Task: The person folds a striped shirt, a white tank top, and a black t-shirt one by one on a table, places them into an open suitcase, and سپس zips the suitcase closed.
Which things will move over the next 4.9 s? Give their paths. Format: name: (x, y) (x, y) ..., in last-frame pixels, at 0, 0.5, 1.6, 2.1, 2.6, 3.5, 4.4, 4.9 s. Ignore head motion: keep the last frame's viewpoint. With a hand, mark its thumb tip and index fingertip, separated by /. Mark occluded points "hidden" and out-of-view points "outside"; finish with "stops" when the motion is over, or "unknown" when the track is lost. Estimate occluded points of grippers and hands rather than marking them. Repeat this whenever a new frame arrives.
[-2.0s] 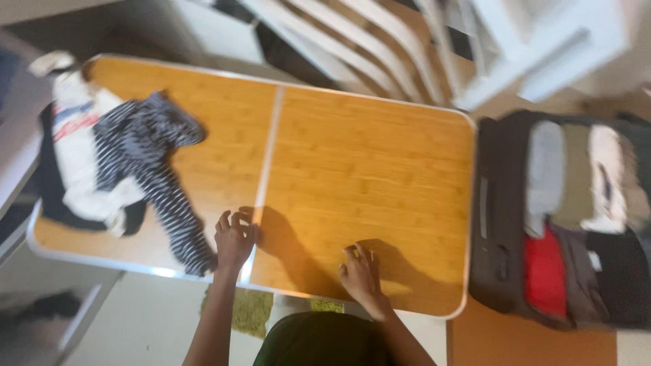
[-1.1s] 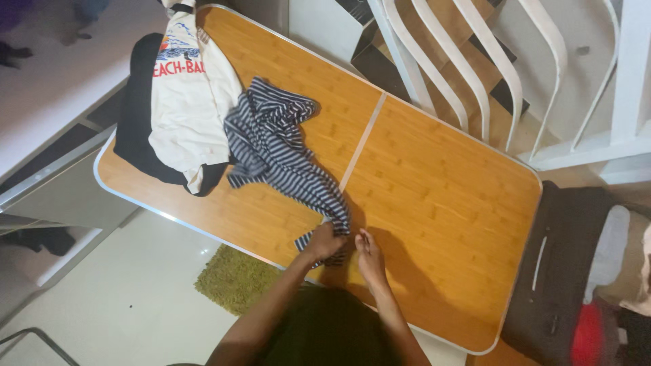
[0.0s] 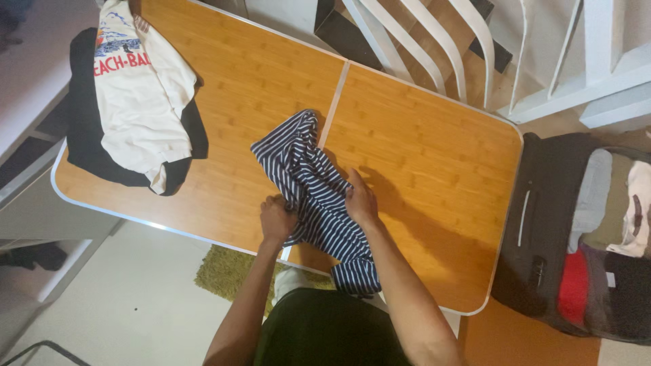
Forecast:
navy and white striped shirt: (317, 198) (330, 207) (337, 214) (351, 206) (357, 202) (346, 200) (366, 202) (361, 193)
left hand: (289, 208)/(282, 205) (290, 215)/(287, 211) (264, 209)/(263, 206) (294, 195)/(291, 177) (331, 187)/(324, 159) (291, 201)/(270, 180) (304, 217)/(301, 218) (346, 138)/(340, 117)
right hand: (349, 183)/(352, 169) (370, 215)/(374, 215) (414, 211)/(417, 207) (426, 218)/(428, 217) (396, 266)/(396, 245) (428, 251)/(429, 245) (440, 259)/(446, 247) (428, 194)/(444, 182)

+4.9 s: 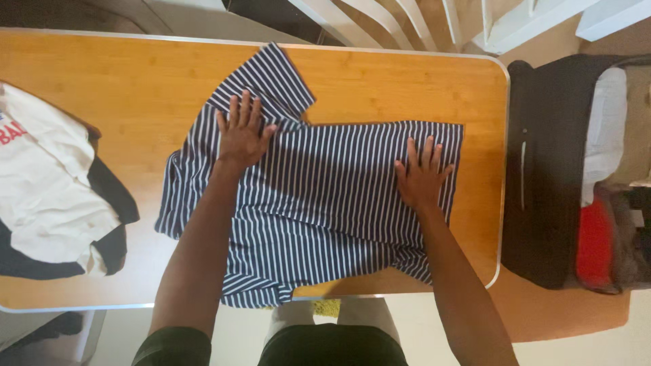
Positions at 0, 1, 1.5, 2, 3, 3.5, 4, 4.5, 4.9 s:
navy and white striped shirt: (310, 193) (309, 145) (302, 152) (311, 177) (330, 198) (328, 204) (328, 198) (322, 193) (330, 192)
left hand: (273, 127)/(258, 101) (279, 200)/(263, 176) (250, 298)/(252, 282) (222, 304)/(223, 289) (256, 317)/(257, 319) (277, 333)/(252, 309) (266, 309)/(231, 318) (221, 313)/(228, 308) (218, 309)/(219, 307)
right hand: (396, 162)/(412, 141) (375, 212)/(379, 202) (404, 235)/(403, 222) (414, 286)/(413, 275) (447, 313)/(457, 302) (456, 311)/(457, 304) (455, 309)/(454, 300) stops

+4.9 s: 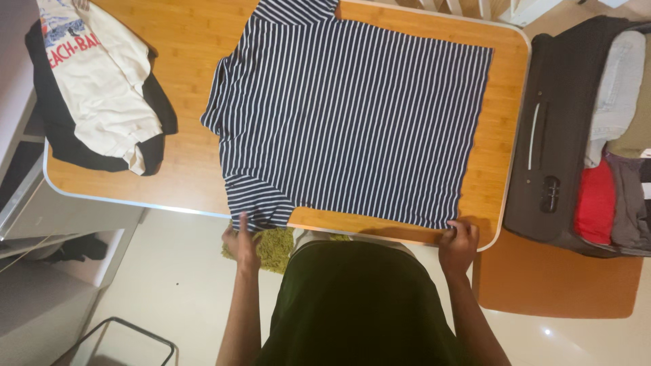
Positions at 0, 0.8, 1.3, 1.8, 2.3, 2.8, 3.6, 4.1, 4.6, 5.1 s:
navy and white striped shirt: (341, 120) (356, 127) (360, 121) (360, 128) (358, 142) (360, 142) (367, 134) (364, 145) (363, 173) (362, 166)
left hand: (239, 219)/(239, 222) (231, 199)/(236, 196) (268, 156)/(246, 145) (252, 173)/(250, 175) (277, 171)/(267, 151) (286, 159)/(281, 133) (295, 57)/(276, 35) (261, 98)/(259, 104) (296, 175)/(282, 159) (283, 177)/(286, 168)
right hand: (452, 230)/(451, 223) (487, 221)/(487, 216) (469, 193)/(482, 188) (480, 203)/(485, 204) (451, 195)/(457, 187) (315, 188)/(312, 173) (485, 83)/(477, 59) (490, 141)/(493, 135) (480, 190)/(478, 181) (465, 182)/(469, 167)

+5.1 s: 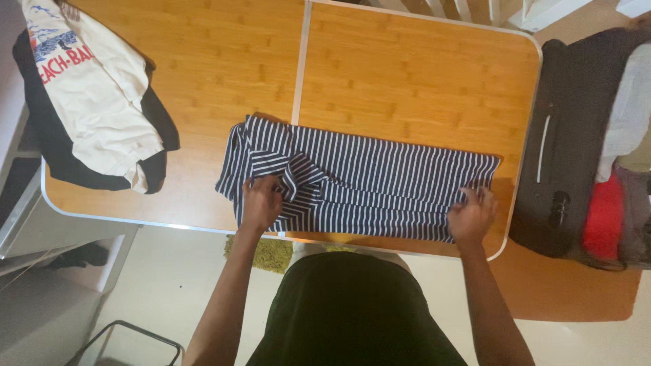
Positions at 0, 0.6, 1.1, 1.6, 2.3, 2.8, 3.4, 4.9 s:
left hand: (274, 194)/(277, 184) (267, 195)/(267, 184) (260, 180)/(259, 176) (288, 250)/(279, 213) (275, 228)/(268, 221) (263, 254)/(270, 242) (275, 254)/(272, 249) (271, 163)/(263, 158)
right hand: (460, 206)/(465, 191) (307, 184)/(309, 179) (381, 206)/(384, 198) (441, 244)/(453, 222) (318, 218)/(326, 199) (305, 222)/(313, 200) (360, 233)/(346, 218) (314, 165)/(314, 164)

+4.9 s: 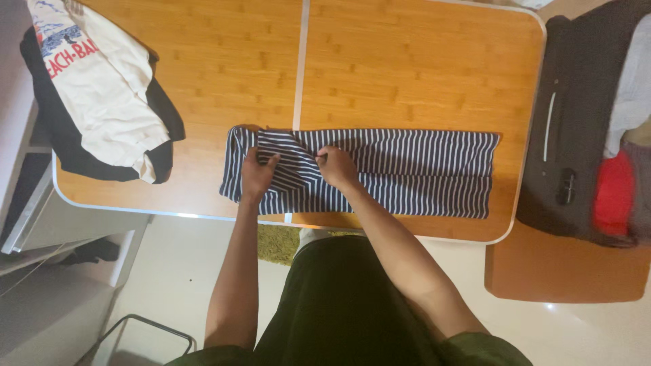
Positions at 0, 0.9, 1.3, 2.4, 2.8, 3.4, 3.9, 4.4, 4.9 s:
navy and white striped shirt: (361, 173) (358, 171) (360, 172) (368, 164) (369, 162) (369, 168) (384, 167) (397, 169) (400, 168)
left hand: (276, 156)/(268, 151) (284, 168)/(251, 153) (289, 179)/(254, 153) (276, 182)/(269, 177) (286, 187)/(270, 171) (309, 168)/(293, 137) (331, 166)/(319, 139) (417, 187)/(416, 165) (483, 178)/(480, 153)
right hand: (318, 158)/(318, 157) (318, 157)/(322, 153) (330, 145)/(331, 145) (326, 159)/(309, 144) (346, 129)/(347, 114) (416, 209)/(438, 178) (489, 191)/(523, 183) (507, 183)/(523, 179) (481, 197)/(486, 191)

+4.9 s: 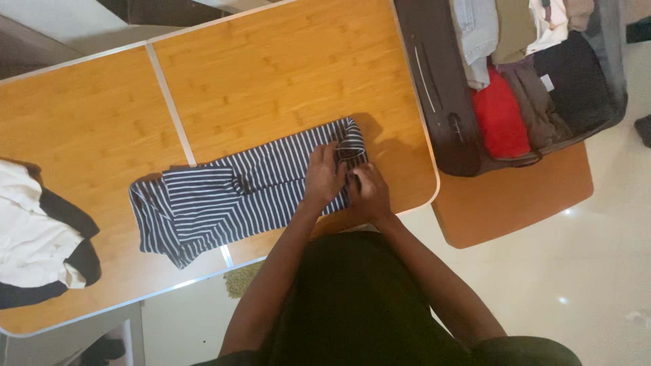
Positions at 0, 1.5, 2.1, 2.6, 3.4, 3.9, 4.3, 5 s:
navy and white striped shirt: (254, 190) (231, 194) (232, 197) (231, 202) (203, 216) (188, 223) (190, 218) (256, 206)
left hand: (344, 162)/(331, 139) (299, 154)/(290, 138) (310, 170)/(294, 156) (316, 172)/(296, 165) (266, 202)/(248, 197) (228, 209)/(225, 210) (227, 214)/(209, 208) (286, 193)/(286, 194)
right hand: (349, 181)/(350, 174) (320, 193)/(327, 182) (323, 181)/(329, 177) (315, 186)/(319, 177) (274, 200)/(278, 196) (242, 229)/(243, 209) (251, 210)/(259, 195) (288, 192)/(298, 182)

